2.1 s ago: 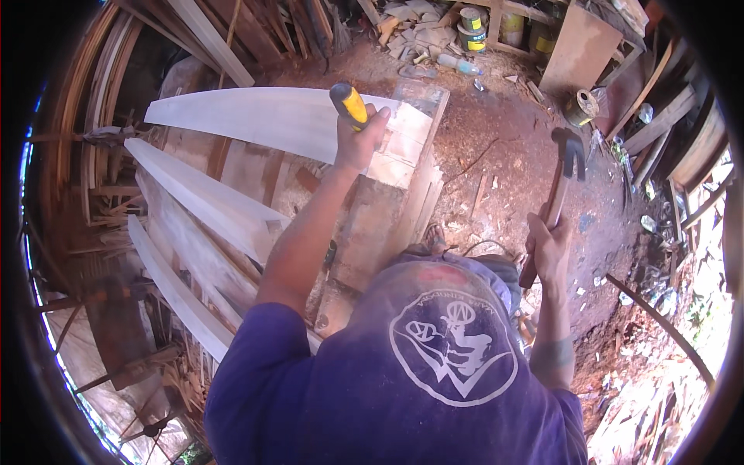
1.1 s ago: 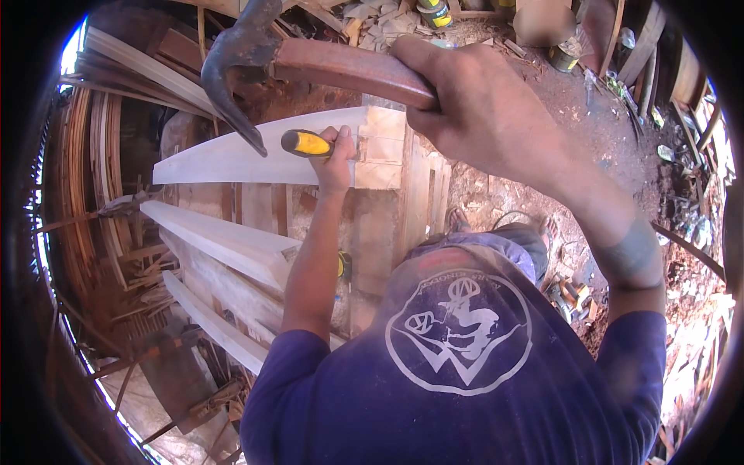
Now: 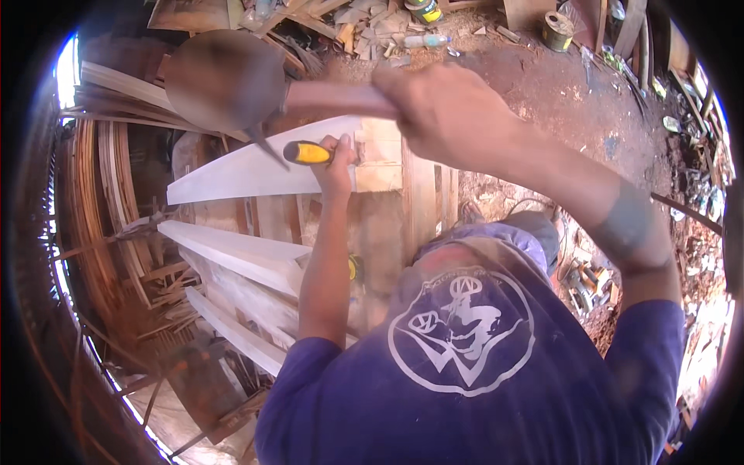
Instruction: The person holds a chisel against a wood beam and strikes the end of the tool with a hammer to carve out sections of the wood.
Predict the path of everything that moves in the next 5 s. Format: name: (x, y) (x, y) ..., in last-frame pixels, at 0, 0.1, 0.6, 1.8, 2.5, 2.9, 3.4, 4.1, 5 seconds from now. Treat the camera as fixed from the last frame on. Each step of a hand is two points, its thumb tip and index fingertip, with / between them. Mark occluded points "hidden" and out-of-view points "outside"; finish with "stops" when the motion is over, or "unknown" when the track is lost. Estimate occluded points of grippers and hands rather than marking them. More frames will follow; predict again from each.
yellow and black handled chisel: (319, 153) (318, 152) (309, 130) (328, 146) (312, 143) (315, 146) (319, 144) (302, 151) (311, 148)
claw hammer with brown handle: (343, 99) (374, 62) (407, 58) (331, 131) (351, 87) (201, 43) (345, 134) (415, 70) (200, 76)
left hand: (342, 141)/(341, 156) (342, 127)/(337, 144) (334, 118)/(326, 142) (346, 133)/(346, 143) (329, 126)/(328, 151) (337, 130)/(337, 152) (340, 128)/(337, 144) (326, 131)/(327, 150) (337, 132)/(335, 145)
right hand: (407, 124)/(395, 107) (433, 98)/(423, 81) (453, 101)/(450, 84) (397, 136)/(382, 122) (407, 117)/(400, 102) (341, 97)/(329, 81) (398, 126)/(379, 102) (455, 117)/(453, 100) (304, 97)/(303, 66)

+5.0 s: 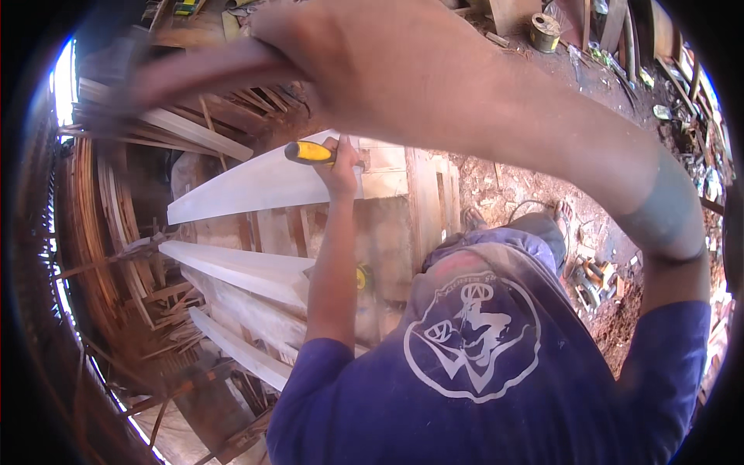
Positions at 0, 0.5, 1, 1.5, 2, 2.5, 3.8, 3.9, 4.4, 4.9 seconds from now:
yellow and black handled chisel: (320, 153) (335, 207) (317, 151) (318, 148) (320, 147) (317, 157) (320, 141) (331, 176) (307, 160) (315, 162)
claw hammer with brown handle: (221, 67) (413, 91) (400, 83) (344, 125) (341, 105) (417, 64) (344, 80) (375, 55) (414, 62) (389, 73)
left hand: (345, 137)/(343, 150) (353, 160)/(352, 179) (340, 132)/(339, 153) (341, 130)/(339, 150) (345, 132)/(345, 146) (340, 137)/(342, 154) (346, 135)/(344, 151) (348, 145)/(347, 163) (330, 134)/(330, 155) (334, 135)/(335, 156)
right hand: (324, 90)/(322, 62) (459, 123)/(450, 107) (454, 116)/(447, 101) (387, 107)/(363, 85) (410, 111)/(391, 95) (464, 103)/(461, 88) (414, 107)/(400, 87) (434, 95)/(422, 76) (461, 106)/(457, 86) (449, 106)/(435, 91)

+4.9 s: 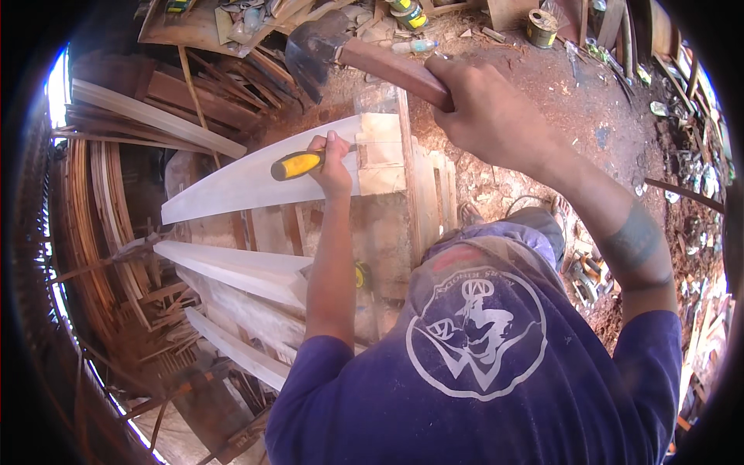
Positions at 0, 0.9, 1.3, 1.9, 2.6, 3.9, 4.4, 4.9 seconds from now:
yellow and black handled chisel: (310, 160) (312, 153) (313, 153) (351, 192) (436, 140) (433, 127) stops
claw hammer with brown handle: (389, 67) (347, 127) (279, 126) (563, 160) (566, 173) (628, 163) (619, 169) (566, 180)
left hand: (330, 133)/(331, 154) (332, 128)/(336, 142) (345, 139)/(336, 126) (368, 162)/(367, 173) (431, 144)/(428, 133) (429, 134)/(425, 121) stops
right hand: (452, 102)/(437, 86) (374, 120)/(352, 95) (360, 120)/(333, 91) (554, 184)/(560, 182) (549, 199)/(556, 205) (590, 165)/(592, 168) (586, 160)/(589, 169) (528, 180)/(533, 190)

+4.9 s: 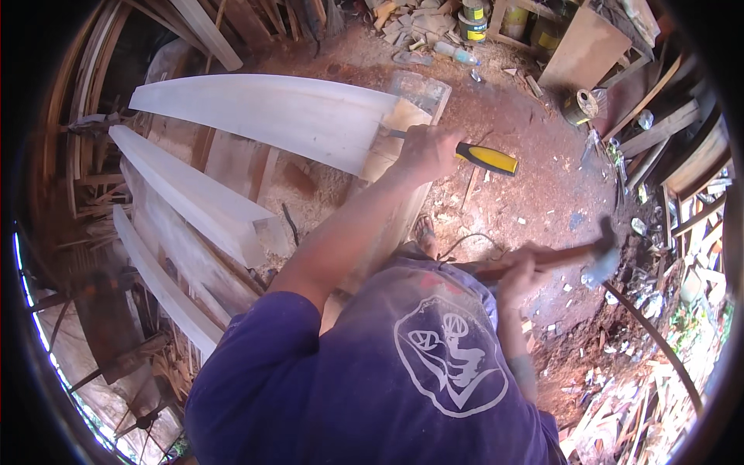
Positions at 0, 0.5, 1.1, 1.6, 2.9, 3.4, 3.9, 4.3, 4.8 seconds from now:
yellow and black handled chisel: (465, 151) (461, 147) (379, 94) (457, 160) (462, 159) (291, 89) (456, 175) (451, 168) (449, 166)
claw hammer with brown handle: (552, 260) (505, 215) (563, 253) (559, 253) (559, 268) (557, 237) (553, 249) (585, 270) (590, 273)
left hand: (453, 153)/(455, 145) (451, 149)/(451, 142) (396, 98)/(392, 112) (453, 162)/(458, 151) (453, 162)/(458, 150) (329, 76)/(328, 102) (452, 178)/(456, 167) (447, 172)/(451, 160) (446, 167)/(446, 156)
right hand: (519, 243)/(520, 253) (488, 234)/(492, 236) (541, 256)/(544, 262) (534, 255)/(538, 263) (562, 266)/(558, 272) (532, 249)/(536, 251) (528, 256)/(533, 259) (565, 262)/(568, 267) (567, 258)/(567, 265)

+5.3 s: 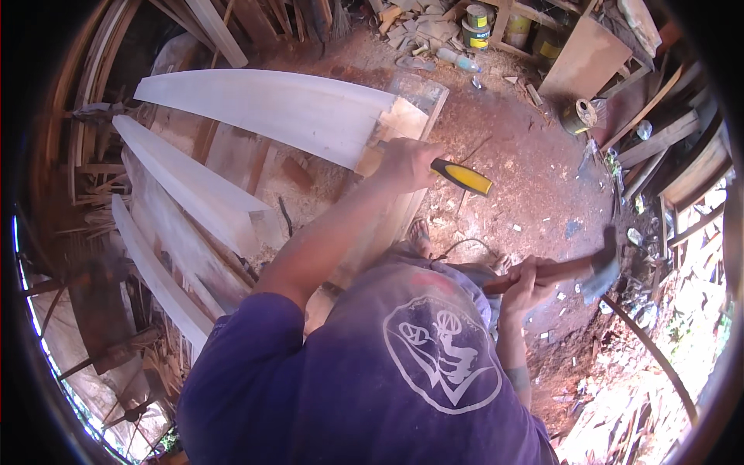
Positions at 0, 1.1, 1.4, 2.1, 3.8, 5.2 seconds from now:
yellow and black handled chisel: (444, 167) (449, 165) (449, 167) (442, 160) (414, 152) (347, 104)
claw hammer with brown handle: (558, 273) (545, 240) (546, 242) (603, 272) (555, 257) (567, 6)
left hand: (436, 169)/(439, 158) (445, 169)/(446, 157) (445, 171)/(447, 158) (442, 160)/(443, 153) (431, 163)/(431, 154) (376, 104)/(361, 125)
right hand: (526, 257)/(527, 263) (517, 250)/(523, 253) (520, 251)/(525, 255) (572, 255)/(576, 261) (534, 263)/(539, 267) (516, 37)/(532, 20)

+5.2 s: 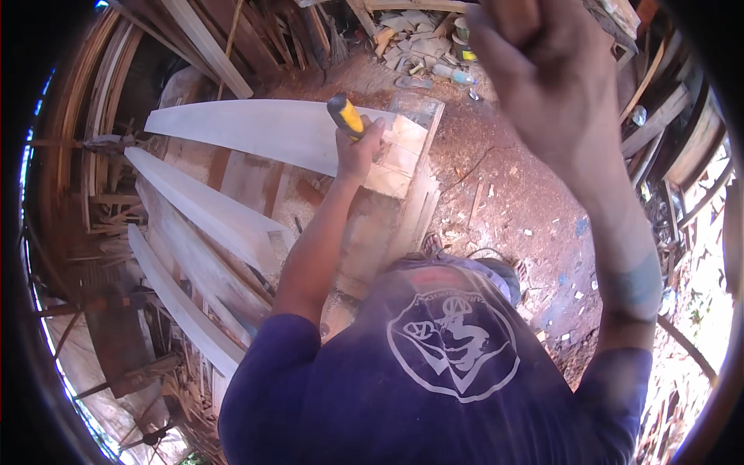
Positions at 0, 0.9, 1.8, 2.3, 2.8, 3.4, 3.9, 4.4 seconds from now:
yellow and black handled chisel: (353, 124) (363, 136) (359, 115) (359, 116) (393, 85) (350, 119) (357, 118) (359, 118)
claw hammer with brown handle: (514, 14) (495, 77) hidden hidden (503, 81) (447, 94) (408, 105) (438, 100)
left hand: (379, 122)/(367, 142) (388, 125)/(375, 144) (386, 114)/(375, 132) (386, 116)/(373, 136) (405, 95)/(392, 106) (376, 109)/(365, 133) (382, 112)/(374, 131) (386, 113)/(375, 132)
right hand: (478, 49)/(488, 33) (506, 128)/(506, 109) (487, 9)/outside (445, 73)/(449, 61) (511, 132)/(516, 122) (478, 134)/(484, 122) (447, 117)/(446, 92) (482, 147)/(476, 128)

